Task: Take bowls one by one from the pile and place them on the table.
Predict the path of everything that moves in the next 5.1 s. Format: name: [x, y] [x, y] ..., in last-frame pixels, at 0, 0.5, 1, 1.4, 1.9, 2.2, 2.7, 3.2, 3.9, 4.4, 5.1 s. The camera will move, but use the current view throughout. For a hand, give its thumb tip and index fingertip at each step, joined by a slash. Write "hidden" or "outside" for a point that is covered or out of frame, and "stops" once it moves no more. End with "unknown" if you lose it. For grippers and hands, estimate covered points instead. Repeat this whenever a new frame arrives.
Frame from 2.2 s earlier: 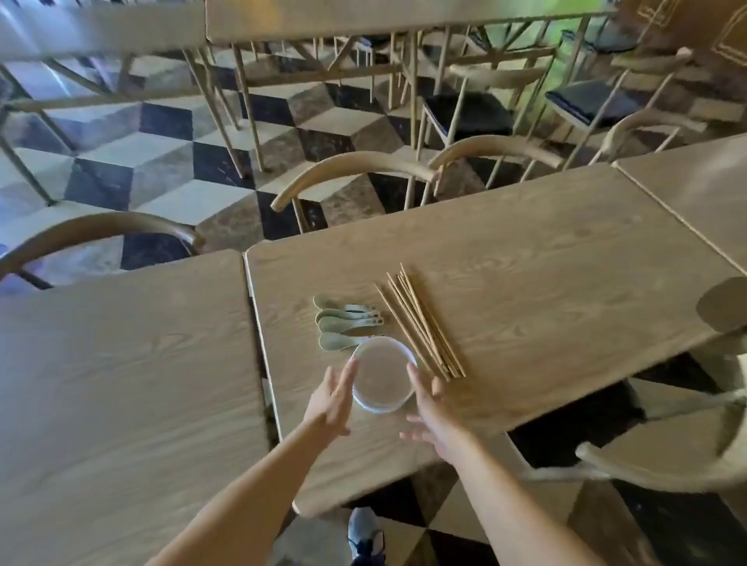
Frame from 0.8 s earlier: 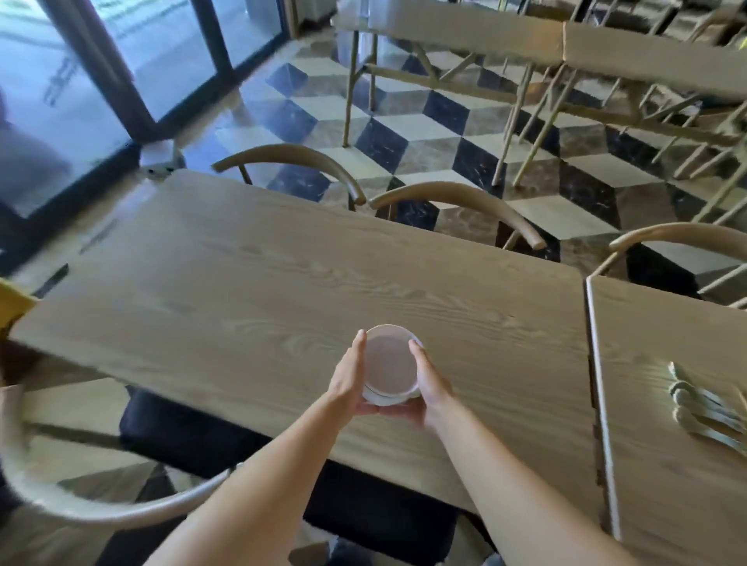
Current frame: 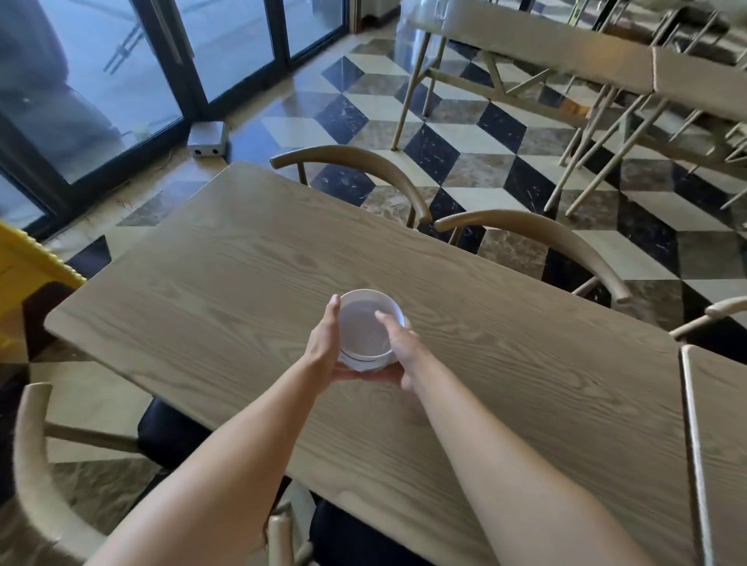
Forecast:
white bowl: [368, 328] [372, 326] [370, 320] [437, 356] [476, 473] [461, 493] stops
white bowl: hidden hidden [375, 335] [375, 335] [375, 335] [375, 335] [375, 335] [375, 335] [370, 323] [447, 349] [479, 401]
left hand: [340, 294]/[352, 321] [347, 295]/[357, 317] [321, 341]/[325, 361] [369, 421]/[346, 386] [380, 431]/[348, 391] [381, 432]/[349, 390] [364, 417]/[332, 380] [357, 404]/[320, 375] [357, 403]/[319, 375] [356, 404]/[318, 376] [381, 396]/[323, 384]
right hand: [372, 313]/[381, 317] [375, 324]/[384, 319] [402, 320]/[405, 317] [472, 376]/[469, 367] [514, 497]/[515, 493] [497, 507]/[500, 508] [519, 482]/[510, 484] [397, 335]/[410, 346] [397, 330]/[395, 329] [472, 368]/[465, 347] [500, 420]/[497, 406]

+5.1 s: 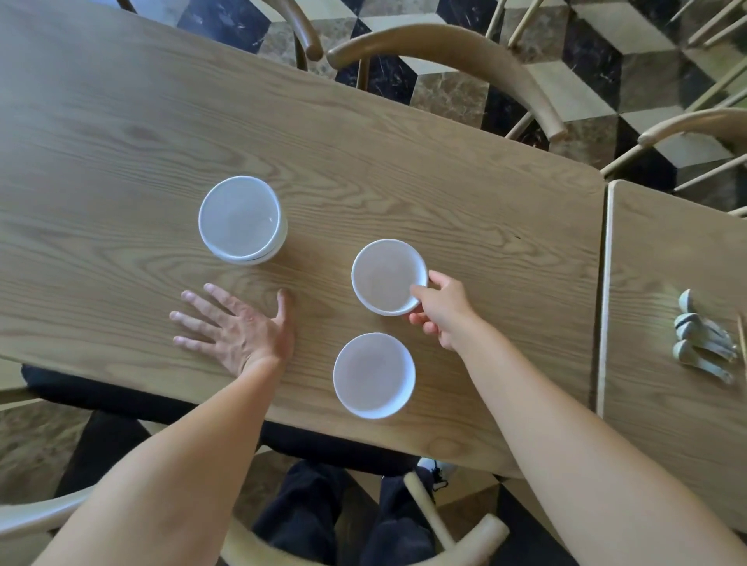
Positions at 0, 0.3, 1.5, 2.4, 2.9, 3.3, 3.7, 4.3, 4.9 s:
white bowl: [389, 277] [411, 216] [429, 148] stops
white bowl: [240, 218] [240, 218] [240, 218] [274, 334] [226, 335] [74, 302] [5, 268] [25, 273] [25, 273]
left hand: [285, 291]/[214, 291] [292, 290]/[223, 290] [287, 299]/[222, 286] [185, 305]/[155, 276] [178, 307]/[154, 272] outside outside outside outside
right hand: [417, 291]/[413, 278] [431, 236]/[428, 227] [276, 219]/[292, 240] [339, 355]/[330, 346] [277, 357]/[272, 354] [133, 334]/[121, 321] [66, 296]/[49, 282] [161, 242]/[154, 266] [216, 268]/[215, 249]

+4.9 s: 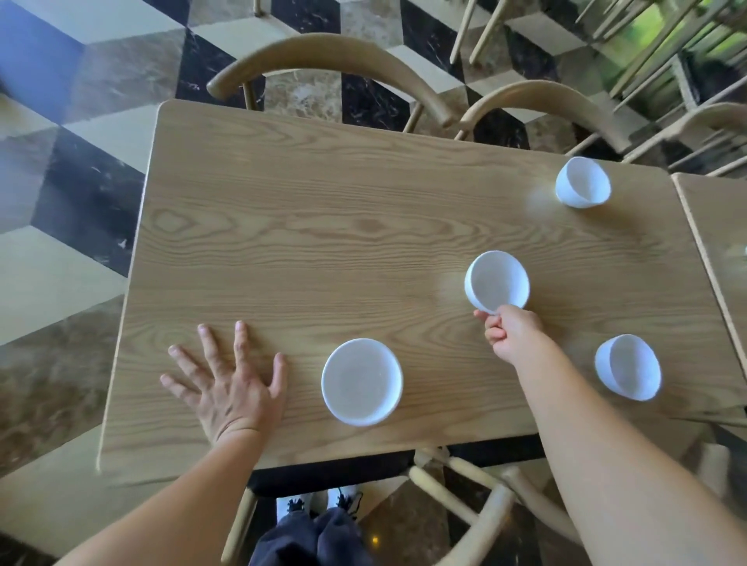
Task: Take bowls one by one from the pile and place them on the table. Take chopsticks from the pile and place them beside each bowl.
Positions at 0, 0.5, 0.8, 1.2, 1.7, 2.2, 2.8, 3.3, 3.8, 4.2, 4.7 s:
white bowl: [497, 282] [353, 292] [355, 252] [347, 164] [347, 146] stops
left hand: [280, 357]/[237, 328] [280, 357]/[238, 327] [280, 356]/[238, 327] [279, 358]/[237, 332] [281, 359]/[237, 333] [281, 356]/[241, 328] [597, 420]/[574, 404] outside outside outside outside
right hand: [496, 327]/[484, 311] [386, 308]/[386, 310] [384, 271]/[382, 272] [369, 188]/[361, 186] [365, 175]/[359, 177] [435, 317]/[431, 322] outside outside outside outside outside

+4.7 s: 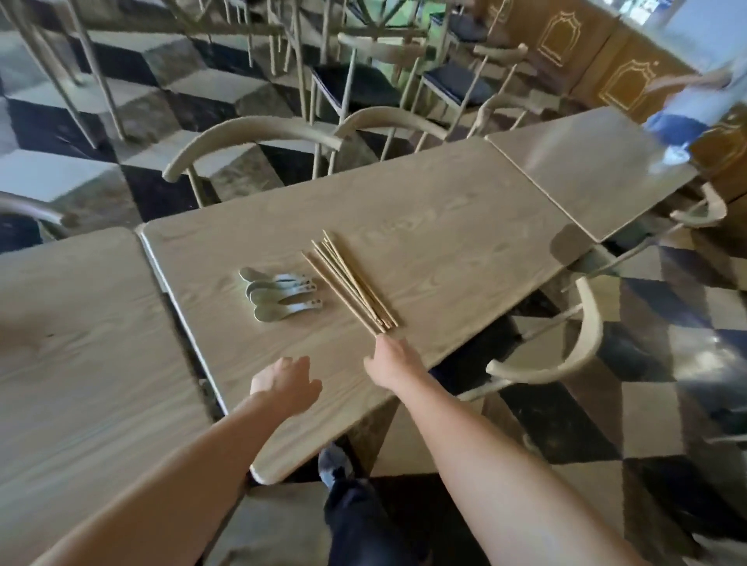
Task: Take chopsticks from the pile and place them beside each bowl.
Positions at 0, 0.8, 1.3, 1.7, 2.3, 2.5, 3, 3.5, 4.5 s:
bunch of wooden chopsticks: [353, 284] [357, 283] [358, 301] [270, 389] outside outside outside outside outside
left hand: [314, 375]/[304, 373] [361, 278]/[367, 290] [347, 247]/[355, 265] [207, 300]/[237, 334] outside outside outside outside outside
right hand: [370, 354]/[379, 348] [369, 286]/[372, 290] [369, 323]/[368, 324] [260, 433]/[278, 437] outside outside outside outside outside

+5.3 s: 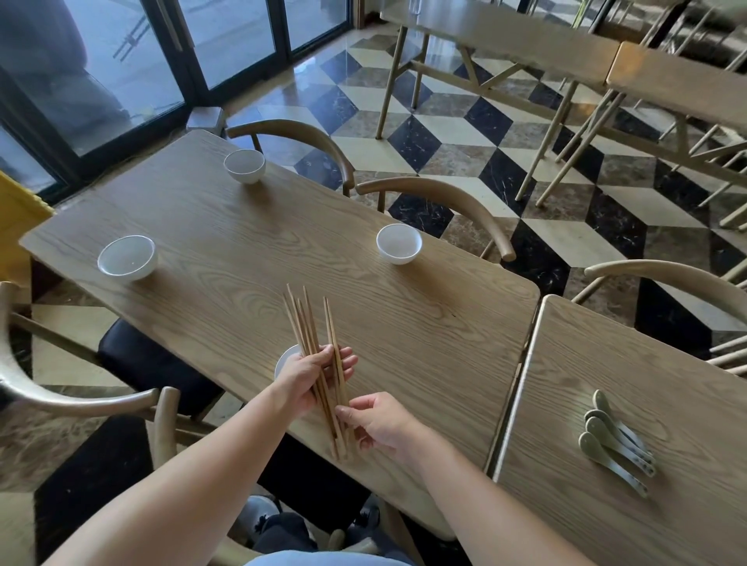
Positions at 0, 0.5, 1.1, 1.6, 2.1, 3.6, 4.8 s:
bunch of wooden chopsticks: [317, 371] [321, 375] [300, 394] [256, 394] [252, 392] [284, 377] [304, 379]
pair of wooden chopsticks: [338, 375] [346, 380] [375, 393] [356, 400] [356, 395] [356, 399] [363, 397]
left hand: [335, 350]/[338, 352] [344, 356]/[344, 356] [327, 373]/[334, 377] [286, 378]/[296, 389] [279, 385]/[288, 397] [310, 368]/[319, 378] [327, 370]/[335, 379]
right hand: [334, 408]/[336, 416] [339, 414]/[345, 416] [353, 430]/[360, 424] [325, 425]/[340, 423] [329, 418]/[350, 419] [366, 381]/[371, 390] [382, 373]/[383, 371]

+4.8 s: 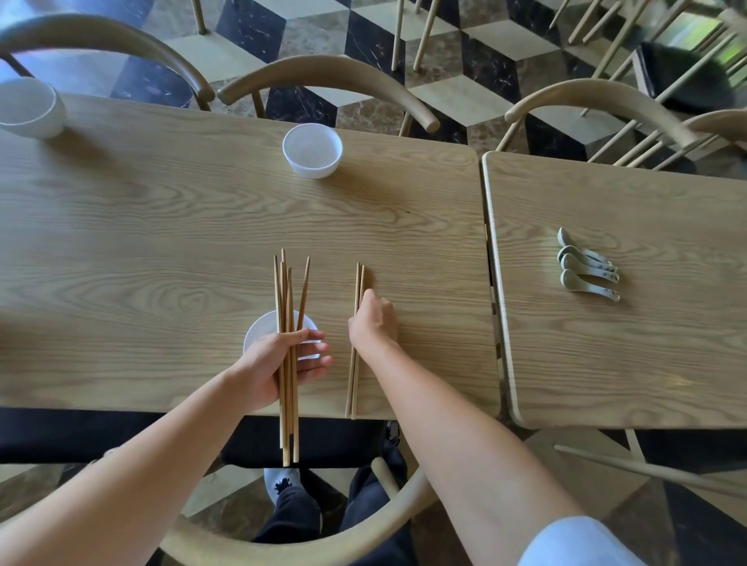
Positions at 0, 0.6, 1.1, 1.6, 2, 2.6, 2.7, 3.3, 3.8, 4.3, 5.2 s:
bunch of wooden chopsticks: [288, 357] [285, 360] [296, 394] [254, 426] [243, 432] [267, 420] [283, 406] [327, 288] [312, 278] [315, 262] [308, 270]
pair of wooden chopsticks: hidden hidden hidden [305, 389] [294, 402] [329, 369] [342, 353] [385, 194] [366, 185] [367, 185] [361, 187]
left hand: [310, 334]/[324, 338] [310, 336]/[324, 341] [327, 359]/[346, 370] [296, 405]/[319, 416] [286, 416]/[303, 415] [315, 408]/[328, 405] [329, 393]/[339, 395] [349, 261]/[360, 270] [331, 251]/[342, 258] [334, 235]/[345, 242] [327, 245]/[338, 250]
right hand: [365, 306]/[364, 304] [355, 316]/[363, 308] [316, 337]/[321, 337] [317, 355]/[327, 352] [303, 373]/[312, 369] [339, 341]/[346, 335] [348, 323]/[356, 321] [383, 193]/[391, 187] [362, 182]/[367, 177] [373, 177]/[374, 175] [370, 174]/[368, 178]

